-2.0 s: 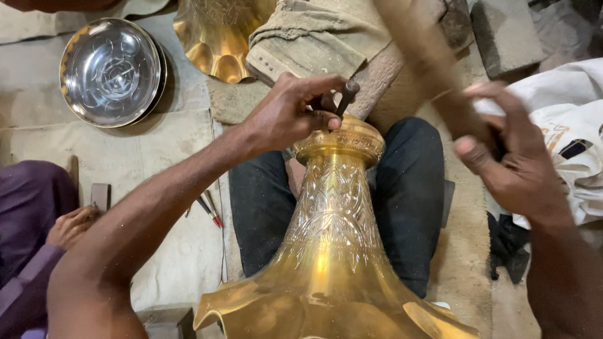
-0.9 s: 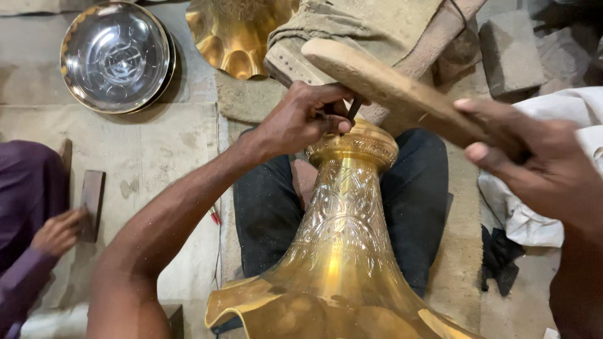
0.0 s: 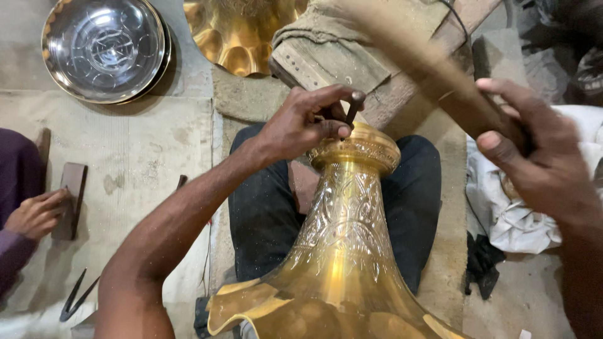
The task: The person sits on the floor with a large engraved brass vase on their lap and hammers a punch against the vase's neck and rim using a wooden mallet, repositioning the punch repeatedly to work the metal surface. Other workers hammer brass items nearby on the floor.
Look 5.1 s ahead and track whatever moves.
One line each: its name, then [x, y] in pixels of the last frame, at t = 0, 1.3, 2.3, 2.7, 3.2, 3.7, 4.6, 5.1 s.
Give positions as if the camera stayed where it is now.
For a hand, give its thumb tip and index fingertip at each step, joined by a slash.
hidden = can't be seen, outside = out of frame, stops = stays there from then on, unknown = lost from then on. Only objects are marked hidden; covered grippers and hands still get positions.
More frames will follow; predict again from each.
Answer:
flat wooden mallet: [433, 75] [399, 69] [375, 54] [360, 53] [345, 85] [329, 55] [322, 87] [293, 61]
dark steel punch: [351, 112] [334, 111] [321, 111] [318, 111] [306, 114] [307, 112] [298, 119] [292, 117]
left hand: [347, 129]/[360, 99] [334, 129]/[339, 102] [321, 132]/[327, 108] [317, 132]/[322, 109] [306, 131]/[310, 123] [307, 131]/[310, 106] [302, 135]/[301, 115] [295, 135]/[296, 109]
right hand: [475, 139]/[470, 93] [460, 140]/[441, 94] [433, 117]/[420, 75] [426, 114]/[413, 70] [409, 110]/[392, 70] [399, 111]/[382, 67] [380, 102]/[367, 75] [357, 87]/[342, 63]

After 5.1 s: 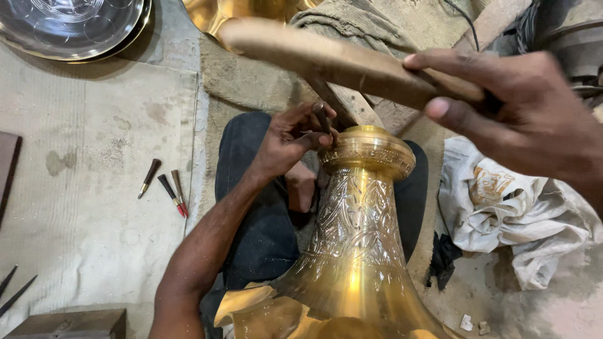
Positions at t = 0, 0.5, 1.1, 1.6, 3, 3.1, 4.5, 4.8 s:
flat wooden mallet: [358, 68] [356, 94] [348, 98] [333, 82] outside outside [486, 236] [490, 216]
dark steel punch: [323, 121] [317, 125] [314, 127] [309, 128] [219, 249] [219, 256] outside [488, 210]
large engraved brass vase: [356, 254] [356, 254] [356, 254] [356, 254] [358, 256] [363, 259] [370, 263] [370, 263]
left hand: [325, 141]/[329, 113] [324, 141]/[325, 116] [321, 143]/[319, 119] [316, 144]/[316, 119] [217, 265]/[227, 260] [238, 278]/[235, 268] outside [481, 226]/[492, 213]
right hand: [433, 111]/[410, 80] [414, 106]/[391, 79] [404, 110]/[383, 79] [391, 109]/[372, 73] outside/[523, 328] outside [473, 291]/[452, 274] [451, 249]/[453, 241]

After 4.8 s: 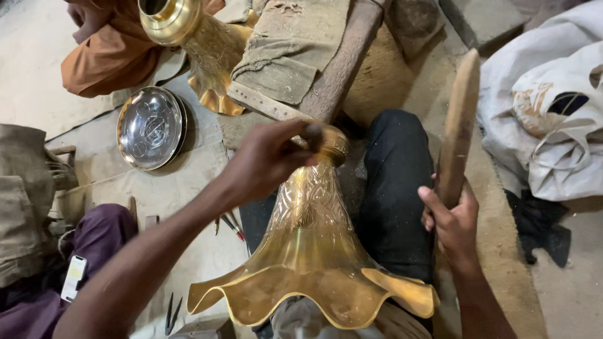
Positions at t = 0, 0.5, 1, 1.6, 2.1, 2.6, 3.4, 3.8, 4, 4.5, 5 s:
flat wooden mallet: [457, 137] [429, 146] [406, 151] [389, 143] [429, 135] [421, 134] [427, 138] [410, 126] [389, 130] [441, 130] [367, 136]
dark steel punch: [311, 139] [345, 140] [348, 146] [338, 141] [342, 138] [337, 135] [331, 134] [329, 132] [329, 132] [317, 132] [309, 134]
left hand: [314, 155]/[322, 140] [342, 151]/[357, 138] [339, 151]/[348, 146] [334, 153]/[348, 137] [330, 145]/[352, 132] [320, 144]/[346, 126] [316, 141]/[340, 121] [308, 138]/[336, 120] [306, 137]/[337, 122] [308, 143]/[324, 122] [309, 142]/[323, 127]
right hand: [421, 191]/[433, 182] [410, 177]/[426, 174] [398, 163]/[407, 161] [392, 158]/[403, 157] [399, 149]/[413, 164] [386, 150]/[403, 168] [386, 151]/[395, 162] [385, 153]/[401, 159] [381, 154]/[404, 153] [387, 153]/[397, 156] [378, 164]/[397, 150]

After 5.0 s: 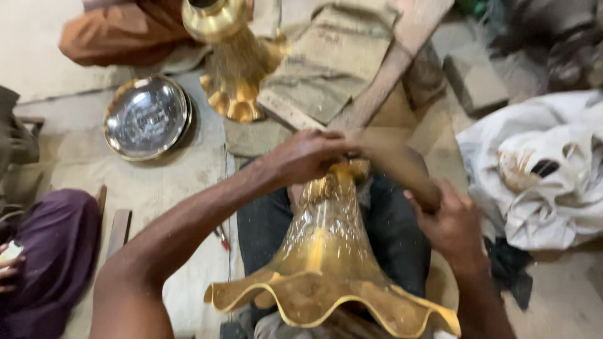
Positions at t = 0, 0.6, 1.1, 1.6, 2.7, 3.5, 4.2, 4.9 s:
flat wooden mallet: [400, 168] [453, 181] [399, 171] [411, 163] [394, 149] [354, 157] [347, 149] [324, 161]
dark steel punch: [352, 155] [351, 157] [337, 154] [340, 155] [328, 152] [318, 157] [311, 160] hidden
left hand: [349, 162]/[370, 152] [337, 167]/[354, 151] [333, 164]/[354, 149] [327, 163]/[348, 149] [316, 162]/[325, 151] [310, 160]/[319, 149] [303, 166]/[311, 159] [290, 171]/[300, 164]
right hand: [407, 194]/[427, 185] [421, 195]/[440, 198] [430, 200]/[440, 189] [410, 184]/[428, 166] [397, 172]/[410, 147] [397, 165]/[400, 145] [380, 170]/[386, 149] [385, 185]/[382, 160]

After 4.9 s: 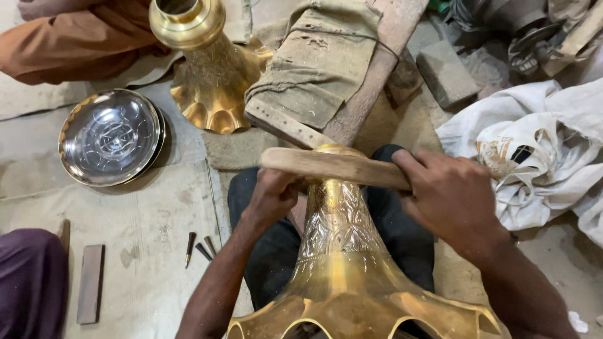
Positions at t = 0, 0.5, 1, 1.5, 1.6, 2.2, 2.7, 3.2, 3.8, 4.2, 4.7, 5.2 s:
flat wooden mallet: [339, 168] [327, 171] [328, 174] [307, 192] [310, 173] [306, 176] [308, 170] [293, 177] [299, 158] [276, 167] [282, 166] [348, 125]
dark steel punch: hidden hidden hidden [294, 172] hidden hidden hidden hidden hidden hidden hidden [253, 164]
left hand: [295, 181]/[306, 172] [293, 180]/[300, 169] [292, 181]/[297, 172] [291, 184]/[294, 180] [288, 184]/[292, 179] [288, 182]/[289, 173] [286, 183]/[285, 171] [288, 179]/[283, 173] [292, 180]/[288, 172] [287, 182]/[286, 174] [291, 182]/[287, 176] [263, 166]/[252, 155]
right hand: [407, 187]/[403, 162] [375, 183]/[368, 153] [390, 176]/[369, 143] [367, 182]/[346, 147] [379, 180]/[356, 140] [363, 173]/[343, 129] [367, 166]/[361, 138] [346, 163]/[341, 134] [352, 139]/[344, 121] [336, 146]/[323, 125] [346, 142]/[332, 119] [381, 150]/[392, 134]

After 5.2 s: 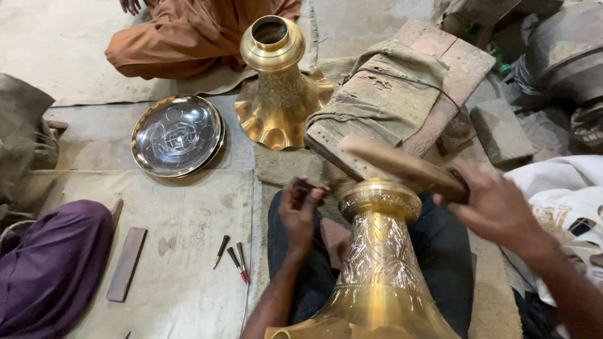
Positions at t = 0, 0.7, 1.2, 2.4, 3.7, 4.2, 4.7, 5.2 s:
flat wooden mallet: [405, 168] [445, 196] [460, 195] [519, 189] [494, 180] [484, 189] [481, 187] [496, 181]
dark steel punch: [308, 186] [256, 193] [289, 151] [451, 187] [443, 179] [440, 176] [442, 175] [437, 175]
left hand: [317, 191]/[308, 178] [267, 201]/[259, 193] [299, 162]/[292, 149] [441, 194]/[451, 185] [432, 188]/[451, 172] [431, 185]/[448, 171] [431, 193]/[449, 170] [426, 191]/[441, 172]
right hand: [437, 198]/[448, 185] [436, 233]/[444, 217] [449, 239]/[462, 216] [511, 238]/[526, 212] [506, 233]/[518, 206] [493, 242]/[503, 210] [500, 246]/[511, 216] [503, 239]/[515, 206]

